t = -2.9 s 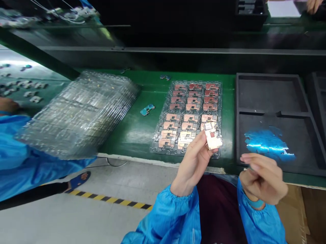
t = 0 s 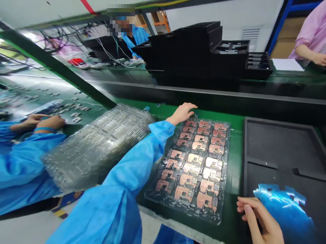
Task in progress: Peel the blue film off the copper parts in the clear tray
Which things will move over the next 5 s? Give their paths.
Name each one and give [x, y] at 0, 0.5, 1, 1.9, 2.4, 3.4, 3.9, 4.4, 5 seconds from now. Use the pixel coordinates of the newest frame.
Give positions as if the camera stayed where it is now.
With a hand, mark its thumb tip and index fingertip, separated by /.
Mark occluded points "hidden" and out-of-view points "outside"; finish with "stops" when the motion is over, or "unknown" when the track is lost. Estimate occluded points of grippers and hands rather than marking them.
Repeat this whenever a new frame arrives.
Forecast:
copper part: [194, 114] [197, 110] outside outside hidden outside outside outside outside
blue film: hidden [197, 110] [226, 206] [226, 213] [220, 232] hidden hidden hidden hidden
left hand: [194, 115]/[198, 110] [200, 113]/[198, 114] [227, 210]/[226, 207] [223, 221]/[229, 215] [215, 219]/[217, 209] [222, 210]/[220, 199] [225, 211]/[220, 205] [227, 204]/[223, 202] [229, 207]/[227, 212]
right hand: [246, 207]/[238, 204] [250, 208]/[241, 203] [232, 205]/[228, 196] [236, 215]/[228, 218] outside [233, 223]/[234, 203] [231, 213]/[226, 223] [230, 211]/[225, 209] [230, 208]/[226, 212]

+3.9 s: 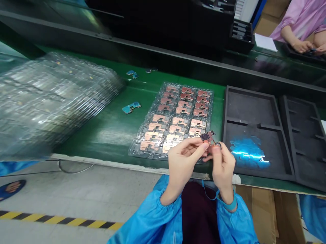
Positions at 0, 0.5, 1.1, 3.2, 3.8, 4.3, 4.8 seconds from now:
copper part: [151, 70] [151, 70] [151, 70] [189, 75] [219, 145] [217, 151] [215, 145]
blue film: hidden hidden hidden [187, 80] [214, 146] [213, 148] [210, 145]
left hand: [209, 144]/[204, 143] [210, 141]/[206, 142] [212, 140]/[210, 147] [191, 86]/[190, 88] [212, 150]/[215, 154] [211, 148]/[213, 157] [209, 150]/[213, 150]
right hand: [213, 147]/[208, 156] [212, 147]/[208, 148] [212, 144]/[209, 150] unknown

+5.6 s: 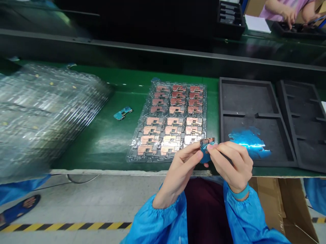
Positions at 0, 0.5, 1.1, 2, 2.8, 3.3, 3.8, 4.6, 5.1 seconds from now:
copper part: [206, 148] [198, 144] [198, 142] [200, 142] [202, 141] [194, 142] [180, 141] [174, 109] [176, 110]
left hand: [205, 150]/[209, 144] [195, 143]/[201, 142] [193, 139]/[201, 142] [200, 142]/[204, 135] [207, 142]/[204, 146] [201, 136]/[195, 148] [181, 129]/[181, 135] [179, 105]/[177, 105] [153, 88]/[155, 92]
right hand: [213, 153]/[206, 150] [210, 156]/[204, 157] [218, 172]/[215, 179] [204, 154]/[207, 130] [210, 142]/[206, 137] [200, 147]/[199, 145] [212, 149]/[208, 143] [230, 142]/[225, 141] [230, 145]/[228, 143]

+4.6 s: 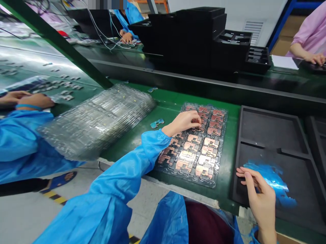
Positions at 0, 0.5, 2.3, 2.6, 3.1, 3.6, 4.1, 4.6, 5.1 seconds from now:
copper part: hidden hidden [225, 104] [229, 155] [226, 171] [222, 171] [219, 171] [217, 167] [213, 161]
blue film: hidden hidden [225, 104] [229, 154] [227, 170] [221, 172] [218, 176] [216, 177] hidden
left hand: [201, 125]/[199, 125] [185, 109]/[185, 112] [225, 105]/[225, 104] [229, 158]/[227, 153] [226, 171]/[224, 171] [219, 172]/[220, 167] [219, 168]/[218, 172] [218, 161]/[219, 165] [214, 156]/[215, 154]
right hand: [245, 174]/[240, 171] [245, 178]/[243, 174] [247, 171]/[242, 166] [231, 152]/[231, 147] [234, 166]/[227, 165] [230, 170]/[227, 169] [225, 177]/[221, 175] [224, 188]/[219, 191] [258, 197]/[261, 200]

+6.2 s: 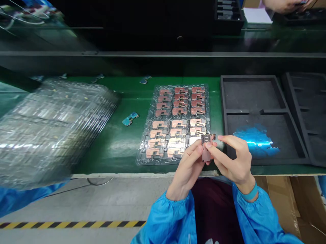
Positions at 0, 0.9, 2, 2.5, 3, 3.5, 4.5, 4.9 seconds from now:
copper part: [208, 146] [210, 148] [215, 146] [217, 147] [217, 151] [214, 147] [202, 137] [190, 125]
left hand: [205, 143]/[211, 145] [208, 145]/[214, 147] [211, 148]/[216, 147] [215, 147]/[219, 148] [216, 145]/[218, 151] [214, 143]/[211, 145] [203, 133]/[203, 134] [187, 121]/[188, 120]
right hand: [214, 151]/[206, 148] [217, 151]/[214, 144] [214, 144]/[211, 134] [216, 143]/[213, 135] [218, 136]/[212, 135] [223, 134]/[211, 133] [209, 146]/[208, 143] [236, 139]/[234, 133]

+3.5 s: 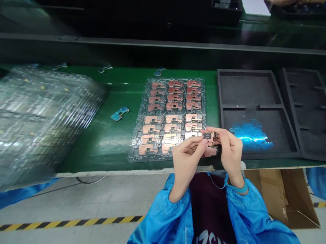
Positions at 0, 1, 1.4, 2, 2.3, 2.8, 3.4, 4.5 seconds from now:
copper part: [210, 143] [200, 133] [186, 121] [172, 119] stops
copper part: [159, 72] [159, 72] [159, 72] [159, 72] [159, 72] [159, 72] [159, 72] [212, 125]
left hand: [210, 139]/[207, 141] [199, 129]/[198, 130] [182, 117]/[183, 115] [172, 120]/[174, 118] [173, 126]/[177, 121] [170, 121]/[174, 117] [171, 118]/[176, 115] [215, 133]/[215, 132]
right hand: [220, 130]/[207, 129] [205, 142]/[204, 139] [232, 135]/[230, 129] [232, 135]/[228, 131] [231, 136]/[227, 133] [231, 137]/[227, 134] [230, 137]/[226, 134] [219, 124]/[217, 121]

